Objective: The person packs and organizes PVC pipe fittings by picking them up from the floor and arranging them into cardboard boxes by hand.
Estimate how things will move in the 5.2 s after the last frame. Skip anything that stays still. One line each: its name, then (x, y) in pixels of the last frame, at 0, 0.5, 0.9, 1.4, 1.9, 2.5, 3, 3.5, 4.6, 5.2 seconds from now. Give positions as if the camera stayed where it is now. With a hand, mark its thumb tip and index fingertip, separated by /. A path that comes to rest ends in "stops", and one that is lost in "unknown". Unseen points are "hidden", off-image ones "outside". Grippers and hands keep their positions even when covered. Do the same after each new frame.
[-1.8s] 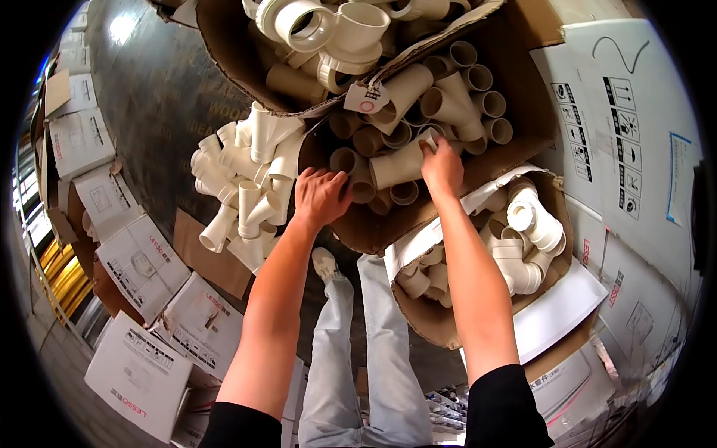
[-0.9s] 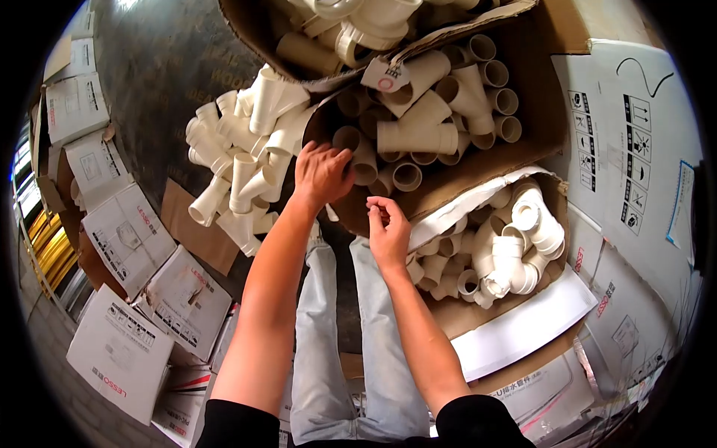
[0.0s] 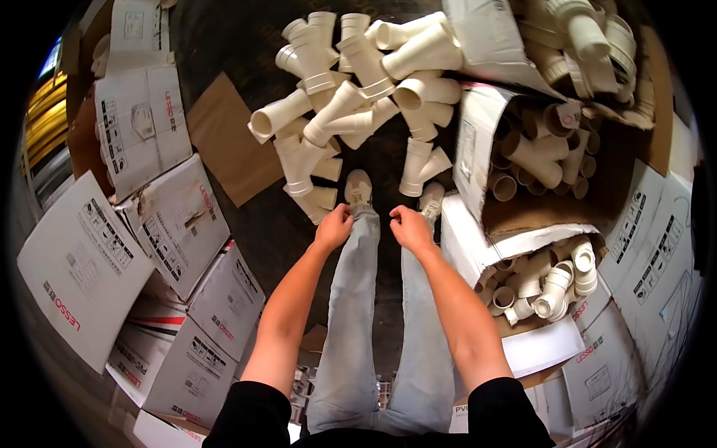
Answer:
white PVC Y-fitting: (300, 162) (298, 159) (303, 161) (320, 194) (453, 180) (531, 179) (520, 149) (507, 130) stops
white PVC Y-fitting: (336, 115) (336, 115) (335, 114) (367, 161) (553, 199) (545, 204) (527, 188) stops
left hand: (350, 217)/(345, 211) (302, 191)/(278, 186) (313, 186)/(293, 178) (330, 230)/(327, 224) (436, 236)/(421, 203) (521, 213)/(501, 202) (526, 170)/(493, 166) (502, 180)/(495, 175) unknown
right hand: (394, 221)/(394, 215) (354, 148)/(370, 123) (350, 120)/(375, 91) (375, 186)/(380, 181) (561, 251)/(566, 242) (553, 221)/(552, 213) (526, 208)/(533, 192) (495, 240)/(523, 225) (494, 236)/(507, 221) (493, 236)/(505, 222)

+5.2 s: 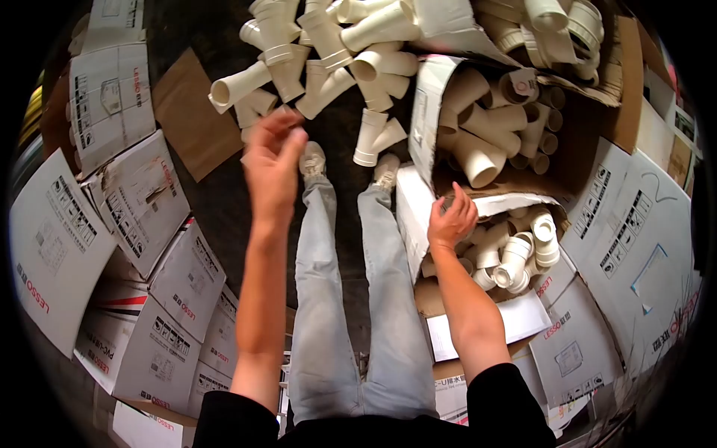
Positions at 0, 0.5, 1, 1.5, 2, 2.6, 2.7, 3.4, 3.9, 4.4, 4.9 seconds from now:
white PVC Y-fitting: (267, 169) (267, 169) (267, 169) (267, 169) (274, 174) (264, 177) (272, 166) (425, 148) (533, 145) (570, 136) (579, 128)
white PVC Y-fitting: (255, 108) (255, 108) (255, 108) (255, 108) (252, 135) (290, 138) (306, 132) (519, 185) (575, 168) (570, 174) (576, 168)
left hand: (300, 132)/(289, 114) (303, 221)/(300, 215) (264, 201)/(259, 195) (250, 165)/(239, 152) (259, 167)/(256, 166) (250, 182)/(246, 188) (252, 172)/(251, 177) (373, 147)/(377, 156) (520, 147)/(517, 148) (565, 134)/(561, 140) (578, 134)/(573, 136)
right hand: (445, 199)/(457, 184) (445, 199)/(455, 183) (316, 157)/(313, 144) (283, 129)/(292, 114) (278, 124)/(284, 126) (340, 147)/(340, 147) (363, 147)/(362, 147) (510, 214)/(505, 212) (558, 179)/(553, 187) (549, 178)/(548, 185) (545, 173)/(549, 181)

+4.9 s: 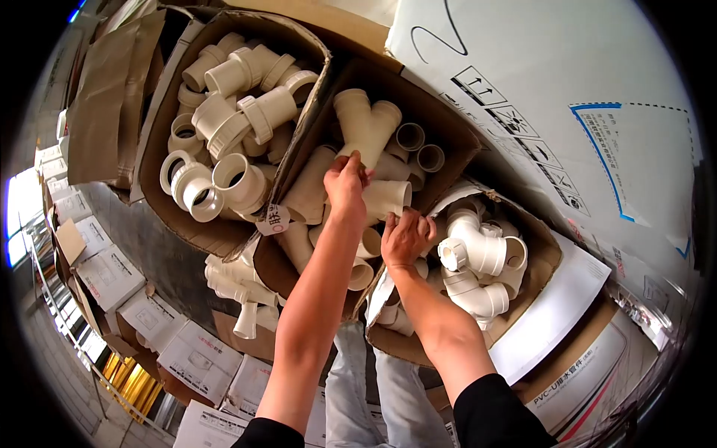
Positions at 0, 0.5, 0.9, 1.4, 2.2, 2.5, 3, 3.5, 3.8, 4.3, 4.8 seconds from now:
white PVC Y-fitting: (363, 130) (352, 102) (370, 111) stops
white PVC Y-fitting: (383, 198) (383, 198) (383, 198) (383, 198) (383, 198) (367, 195) (371, 166) (423, 146) (432, 137) (436, 138) (427, 141)
left hand: (357, 152)/(359, 160) (352, 129)/(344, 134) (356, 132)/(353, 131) (365, 120)/(360, 113) (342, 148)/(330, 137) (324, 195)/(323, 193) (349, 187)/(346, 182) (412, 165)/(418, 159) (418, 153)/(424, 146) (435, 156)/(436, 155) (436, 166)/(440, 143)
right hand: (392, 214)/(403, 214) (390, 215)/(401, 213) (391, 214)/(403, 211) (390, 213)/(402, 211) (389, 213)/(401, 211) (389, 213)/(401, 211) (393, 218)/(399, 204) (388, 220)/(392, 211) (390, 221)/(391, 210) (387, 219)/(391, 210) (379, 220)/(391, 211)

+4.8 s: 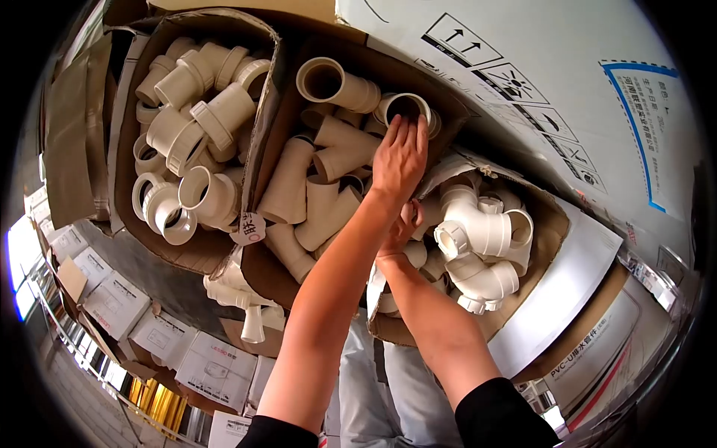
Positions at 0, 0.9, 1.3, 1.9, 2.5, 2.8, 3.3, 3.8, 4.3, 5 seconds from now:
white PVC Y-fitting: (407, 114) (403, 119) (403, 122) (417, 106) (412, 106) (416, 102) (409, 103) stops
left hand: (420, 143)/(421, 116) (410, 159)/(424, 135) (392, 162)/(406, 139) (414, 130)/(421, 118) (401, 125)/(406, 115) (406, 125)/(402, 99) (377, 195)/(377, 183) (322, 272)/(323, 263) (301, 335)/(304, 337) (276, 347)/(275, 344)
right hand: (364, 210)/(377, 199) (366, 207)/(378, 194) (364, 206)/(379, 189) (367, 209)/(376, 199) (369, 206)/(375, 197) (372, 206)/(374, 198) (365, 205)/(373, 196) (378, 210)/(375, 207) (300, 330)/(293, 332) (285, 326)/(286, 322)

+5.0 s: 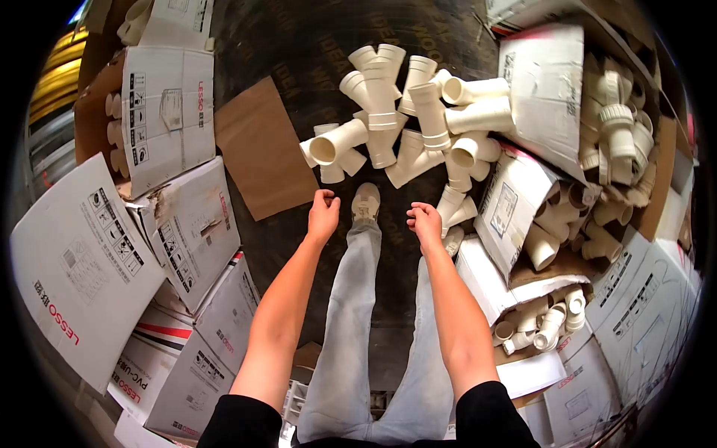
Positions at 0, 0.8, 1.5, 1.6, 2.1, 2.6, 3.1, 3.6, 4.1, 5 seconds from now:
white PVC Y-fitting: (337, 142) (336, 145) (338, 149) (339, 153) (346, 163) (343, 175) (364, 210) (479, 235) (561, 233) (563, 208)
white PVC Y-fitting: (378, 97) (378, 97) (376, 91) (379, 90) (390, 103) (387, 132) (401, 179) (544, 256) (585, 261) (574, 235)
white PVC Y-fitting: (430, 115) (434, 118) (425, 103) (428, 102) (428, 115) (427, 133) (451, 174) (583, 280) (606, 283) (589, 264)
left hand: (339, 200)/(333, 194) (330, 159)/(335, 157) (334, 166)/(337, 161) (333, 169)/(336, 164) (342, 180)/(344, 175) (340, 195)/(341, 188) (367, 231)/(367, 222) (471, 268)/(468, 252) (567, 260)/(569, 248) (585, 254)/(567, 237)
right hand: (414, 209)/(411, 205) (434, 143)/(428, 156) (395, 108)/(391, 111) (404, 112)/(401, 114) (410, 125)/(410, 127) (406, 158)/(415, 155) (430, 213)/(444, 215) (553, 314)/(558, 294) (591, 291)/(591, 295) (581, 273)/(579, 276)

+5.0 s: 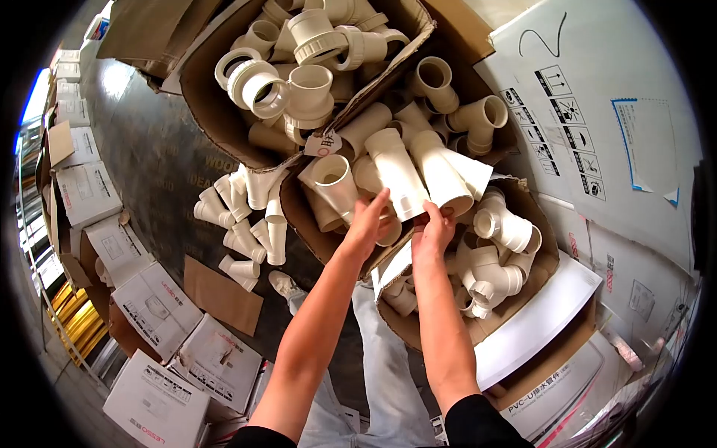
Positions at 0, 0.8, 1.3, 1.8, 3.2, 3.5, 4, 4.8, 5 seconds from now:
white PVC Y-fitting: (393, 172) (396, 125) (412, 120) (409, 120) (409, 120) (409, 120) (409, 120) hidden hidden
white PVC Y-fitting: (446, 174) (440, 164) (440, 164) (451, 153) (446, 169) stops
left hand: (388, 190)/(373, 190) (420, 152)/(378, 143) (420, 133)/(396, 118) (454, 162)/(436, 160) (425, 194)/(424, 186) (378, 233)/(379, 227) (289, 275)/(288, 272) (260, 234)/(254, 219) (258, 233)/(256, 225)
right hand: (425, 202)/(439, 200) (440, 193)/(453, 192) (441, 194)/(460, 181) (435, 191)/(457, 176) (418, 197)/(425, 192) (422, 199)/(425, 199) (336, 243)/(334, 238) (309, 230)/(322, 219) (310, 220)/(319, 221)

